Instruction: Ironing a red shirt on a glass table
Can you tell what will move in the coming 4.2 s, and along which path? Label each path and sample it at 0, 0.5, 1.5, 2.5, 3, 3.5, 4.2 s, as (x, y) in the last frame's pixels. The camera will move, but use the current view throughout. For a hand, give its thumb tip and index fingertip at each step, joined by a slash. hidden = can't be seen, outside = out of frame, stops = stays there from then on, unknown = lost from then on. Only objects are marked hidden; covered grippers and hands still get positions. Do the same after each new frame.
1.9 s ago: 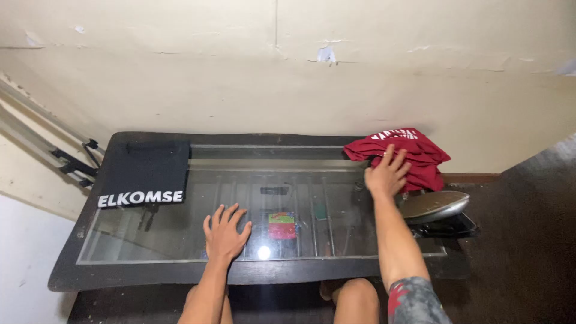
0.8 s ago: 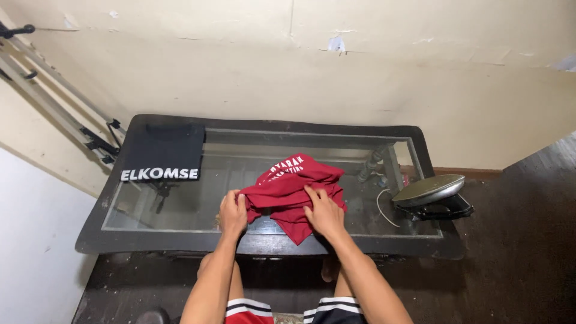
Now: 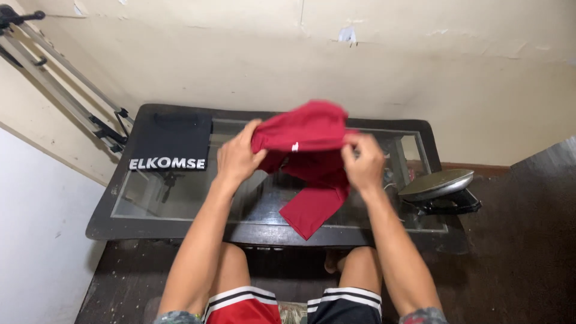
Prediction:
red long-sleeved shirt with white lettering: (306, 157) (307, 176) (289, 134) (308, 174) (317, 177) (317, 165) (323, 166)
left hand: (265, 151)/(260, 121) (287, 207)/(295, 187) (244, 119)/(241, 113) (248, 185)/(248, 179) (261, 190)/(260, 183) (277, 188)/(274, 168) (304, 207)/(300, 189)
right hand: (348, 144)/(346, 140) (298, 209)/(292, 180) (366, 109)/(365, 98) (374, 165)/(392, 156) (328, 194)/(324, 187) (369, 185)/(379, 175) (363, 201)/(370, 188)

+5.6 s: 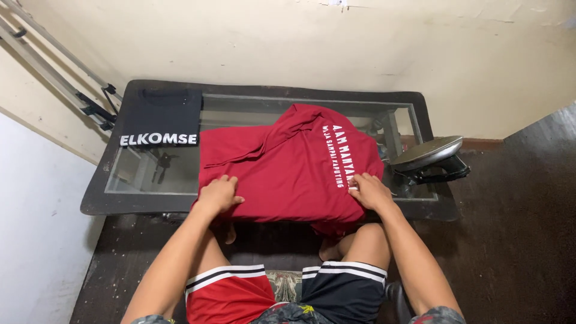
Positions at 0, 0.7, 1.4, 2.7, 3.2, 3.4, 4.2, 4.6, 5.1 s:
red long-sleeved shirt with white lettering: (290, 171) (285, 174) (290, 172) (289, 178) (288, 170) (288, 170) (284, 178) stops
left hand: (240, 200)/(234, 186) (216, 209)/(209, 193) (217, 208)/(208, 193) (232, 165)/(230, 160) (249, 159)/(236, 141) (250, 159)/(237, 145) (235, 182)/(229, 172) (243, 159)/(229, 146) (244, 161)/(228, 147)
right hand: (351, 192)/(353, 185) (368, 188)/(374, 189) (378, 189)/(382, 168) (326, 167)/(333, 153) (333, 159)/(340, 146) (326, 160)/(336, 147) (324, 184)/(336, 167) (342, 150)/(346, 144) (346, 152)/(348, 149)

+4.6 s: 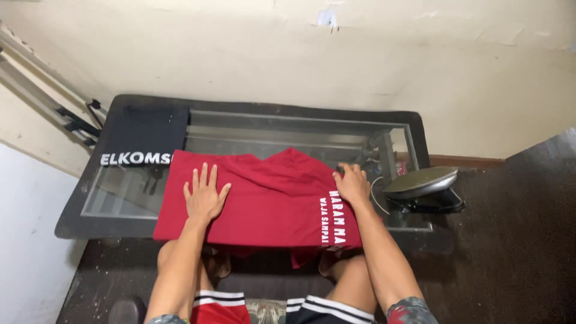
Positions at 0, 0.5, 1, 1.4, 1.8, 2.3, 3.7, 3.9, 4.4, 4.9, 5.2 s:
left hand: (229, 184)/(215, 168) (230, 185)/(215, 170) (230, 184)/(215, 170) (228, 182)/(216, 169) (227, 179)/(217, 168) (228, 180)/(216, 166) (227, 177)/(214, 164) (222, 177)/(212, 164) (218, 177)/(211, 167) (216, 175)/(206, 164) (220, 177)/(210, 166)
right hand: (335, 174)/(339, 166) (338, 177)/(341, 174) (342, 180)/(342, 176) (342, 186)/(345, 182) (341, 180)/(343, 176) (343, 179)/(345, 175) (343, 173)/(345, 169) (344, 176)/(346, 172) (306, 153)/(312, 147) (322, 130)/(322, 129) (338, 131)/(335, 135)

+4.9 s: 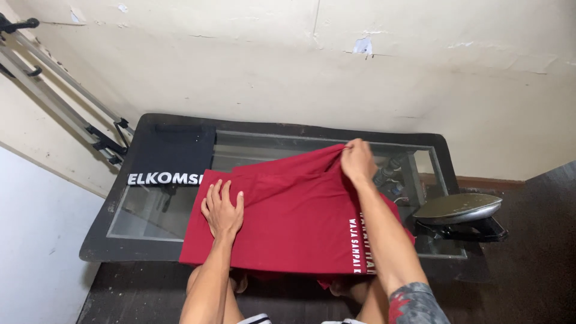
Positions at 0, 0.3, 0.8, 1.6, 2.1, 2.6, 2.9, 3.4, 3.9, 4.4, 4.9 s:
left hand: (240, 194)/(229, 183) (244, 197)/(232, 185) (245, 194)/(231, 182) (247, 189)/(228, 177) (248, 187)/(232, 176) (250, 206)/(238, 191) stops
right hand: (348, 150)/(347, 149) (364, 151)/(360, 155) (377, 189)/(379, 184) (338, 203)/(347, 187) (343, 203)/(351, 187) (348, 212)/(356, 194) (352, 215)/(360, 199) (350, 217)/(359, 199) (352, 212)/(363, 198) (353, 212)/(364, 199) (358, 211)/(374, 200)

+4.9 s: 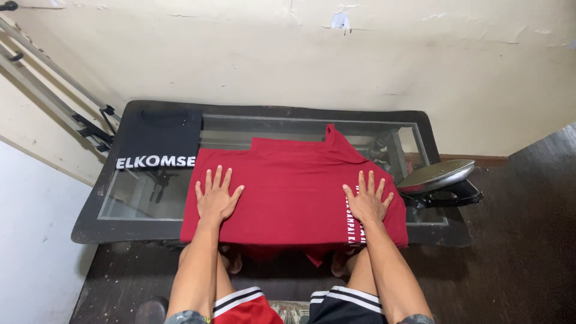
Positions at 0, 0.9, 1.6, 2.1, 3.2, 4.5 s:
left hand: (242, 186)/(230, 172) (242, 187)/(230, 172) (243, 186)/(230, 172) (243, 185)/(230, 171) (259, 131)/(253, 130) (234, 194)/(221, 178)
right hand: (346, 185)/(362, 175) (346, 185)/(361, 174) (346, 189)/(350, 183) (346, 187)/(355, 177) (333, 185)/(342, 173) (355, 187)/(371, 176)

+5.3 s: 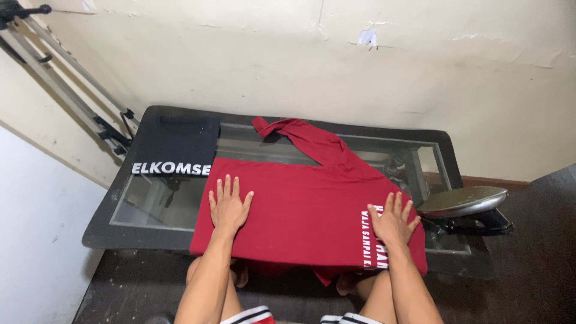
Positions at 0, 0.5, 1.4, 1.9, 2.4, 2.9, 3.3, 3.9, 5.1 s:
left hand: (251, 192)/(237, 180) (259, 186)/(249, 171) (269, 198)/(258, 182) (261, 197)/(251, 180) (260, 196)/(250, 180) (260, 196)/(249, 180) (260, 196)/(249, 180) (269, 197)/(262, 182) (288, 209)/(283, 191)
right hand: (371, 206)/(390, 195) (331, 197)/(337, 181) (358, 202)/(371, 190) (372, 202)/(385, 191) (383, 215)/(392, 211) (385, 215)/(397, 202) (383, 216)/(399, 209) (377, 214)/(394, 204) (314, 219)/(318, 198)

